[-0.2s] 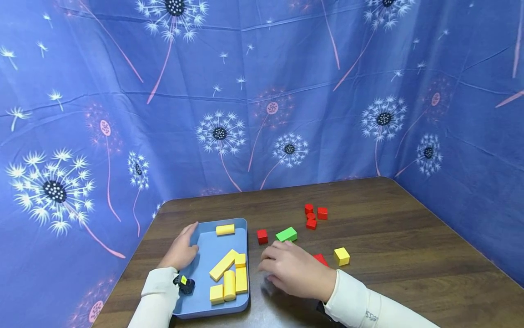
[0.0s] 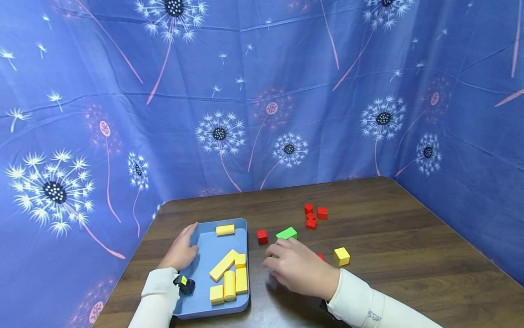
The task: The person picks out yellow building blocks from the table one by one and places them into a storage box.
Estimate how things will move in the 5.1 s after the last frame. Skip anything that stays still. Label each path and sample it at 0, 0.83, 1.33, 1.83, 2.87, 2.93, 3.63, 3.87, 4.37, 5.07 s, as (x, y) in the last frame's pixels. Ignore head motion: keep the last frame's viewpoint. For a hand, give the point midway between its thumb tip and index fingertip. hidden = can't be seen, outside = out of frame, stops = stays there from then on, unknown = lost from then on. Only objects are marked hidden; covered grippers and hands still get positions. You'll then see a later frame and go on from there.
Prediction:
right hand: (273, 272) (301, 259) (307, 258) (317, 253) (328, 255) (329, 255) (335, 261) (335, 262) stops

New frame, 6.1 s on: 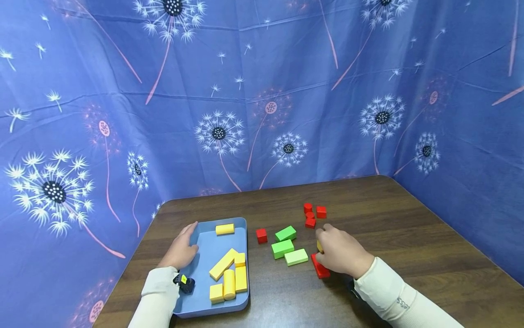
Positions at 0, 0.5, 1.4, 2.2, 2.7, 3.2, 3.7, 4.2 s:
yellow cube block: (320, 246) (312, 245) (283, 242) (251, 240) (241, 238) (234, 240) (234, 242) hidden
right hand: (327, 254) (320, 254) (291, 248) (257, 246) (248, 244) (240, 244) (240, 246) unknown

